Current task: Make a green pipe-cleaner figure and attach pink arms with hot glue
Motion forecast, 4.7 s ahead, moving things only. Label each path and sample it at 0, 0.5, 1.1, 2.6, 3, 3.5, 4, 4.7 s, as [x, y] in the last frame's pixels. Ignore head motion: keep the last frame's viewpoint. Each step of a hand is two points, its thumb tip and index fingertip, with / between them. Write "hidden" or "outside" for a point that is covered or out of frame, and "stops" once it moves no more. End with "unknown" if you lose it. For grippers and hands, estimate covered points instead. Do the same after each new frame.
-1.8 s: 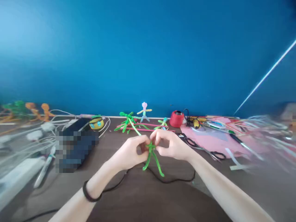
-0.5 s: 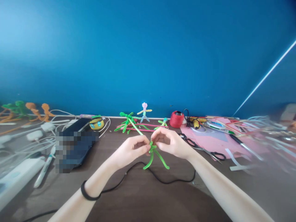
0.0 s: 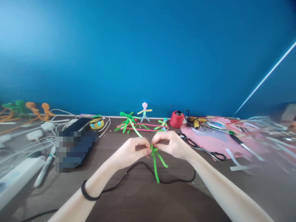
left hand: [152, 151]/[150, 155] [151, 150]/[149, 154] [154, 153]/[148, 156] [149, 144]/[149, 145] [150, 144]/[149, 142] [150, 141]/[149, 144] [149, 143]/[148, 143] [150, 144]/[149, 143]
right hand: [154, 147]/[153, 148] [154, 147]/[152, 147] [153, 149]/[152, 150] [157, 140]/[154, 139] [151, 146]/[153, 144] [153, 142]/[153, 143] stops

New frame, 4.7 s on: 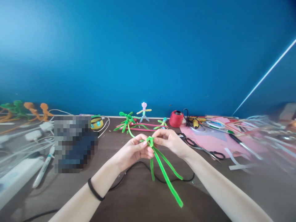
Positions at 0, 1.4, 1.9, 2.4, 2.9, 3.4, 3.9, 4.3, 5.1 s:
green pipe-cleaner figure with long strands: [152, 148] [154, 149] [154, 148] [154, 149] [152, 149] [151, 149] [151, 145] [151, 141] [148, 140]
left hand: [149, 144]/[147, 143] [149, 142]/[149, 144] [149, 141]/[148, 144] [150, 143]/[150, 146] [150, 144]/[150, 147] [150, 143]/[150, 146] [150, 143]/[145, 139] [149, 140]/[141, 134] [150, 140]/[152, 136]
right hand: [153, 141]/[154, 142] [156, 142]/[156, 142] [157, 144]/[152, 135] [154, 145]/[155, 142] [152, 145]/[155, 142] [151, 144]/[154, 141] [153, 144]/[152, 136] [153, 139]/[153, 136] [156, 135]/[154, 127]

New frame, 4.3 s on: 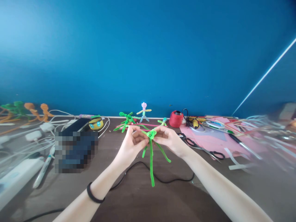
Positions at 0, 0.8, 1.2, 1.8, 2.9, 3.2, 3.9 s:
green pipe-cleaner figure with long strands: [151, 141] [148, 140] [145, 136] [149, 138] [151, 140] [150, 140] [154, 144]
left hand: [149, 140]/[142, 134] [151, 140]/[152, 136] [147, 136]/[148, 138] [151, 139]/[149, 148] [152, 140]/[150, 153] [151, 139]/[150, 151] [154, 143]/[152, 154]
right hand: [153, 139]/[153, 136] [156, 135]/[154, 127] [155, 135]/[152, 134] [155, 137]/[149, 130] [156, 139]/[153, 138] [155, 139]/[153, 139] [159, 136]/[152, 137]

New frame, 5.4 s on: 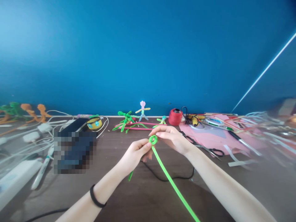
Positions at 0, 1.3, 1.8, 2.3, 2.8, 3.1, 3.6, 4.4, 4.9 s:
green pipe-cleaner figure with long strands: [153, 143] [152, 142] [145, 135] [145, 135] [144, 137] [147, 140] stops
left hand: [153, 143]/[154, 151] [151, 143]/[152, 154] [146, 137]/[147, 144] [146, 138]/[145, 138] [142, 139]/[142, 146] [144, 143]/[146, 149] [145, 141]/[146, 147] [145, 137]/[146, 143] [147, 140]/[148, 147]
right hand: [156, 135]/[151, 135] [154, 135]/[150, 131] [149, 141]/[151, 138] [151, 138]/[152, 139] [151, 142]/[149, 141] [152, 141]/[150, 144] [152, 139]/[151, 141] [152, 140]/[151, 139] [151, 141]/[150, 143]

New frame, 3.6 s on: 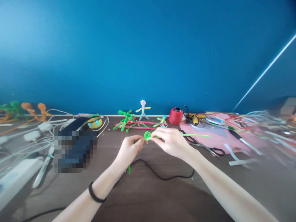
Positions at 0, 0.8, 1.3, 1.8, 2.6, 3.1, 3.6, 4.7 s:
left hand: [145, 140]/[146, 146] [145, 136]/[146, 142] [147, 139]/[148, 146] [146, 140]/[148, 146] [141, 140]/[141, 146] [144, 138]/[143, 149] [145, 138]/[146, 147] [148, 138]/[145, 136]
right hand: [153, 138]/[152, 140] [152, 139]/[151, 138] [151, 140]/[150, 143] [151, 137]/[152, 140] [149, 138]/[149, 137] [150, 136]/[149, 135] [151, 135]/[147, 134] [150, 135]/[152, 134]

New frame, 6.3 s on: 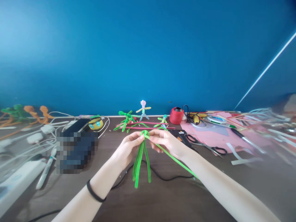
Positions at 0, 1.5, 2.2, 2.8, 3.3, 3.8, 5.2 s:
green pipe-cleaner figure with long strands: [144, 141] [144, 144] [144, 144] [145, 144] [146, 144] [147, 145] [147, 148]
left hand: [146, 137]/[146, 137] [146, 139]/[145, 140] [147, 138]/[148, 142] [147, 139]/[149, 144] [143, 137]/[146, 139] [145, 141]/[144, 137] [145, 143]/[148, 144]
right hand: [149, 138]/[146, 138] [148, 142]/[148, 140] [147, 142]/[148, 139] [147, 142]/[149, 140] [148, 141]/[150, 140] [149, 141]/[150, 140] [149, 140]/[150, 143]

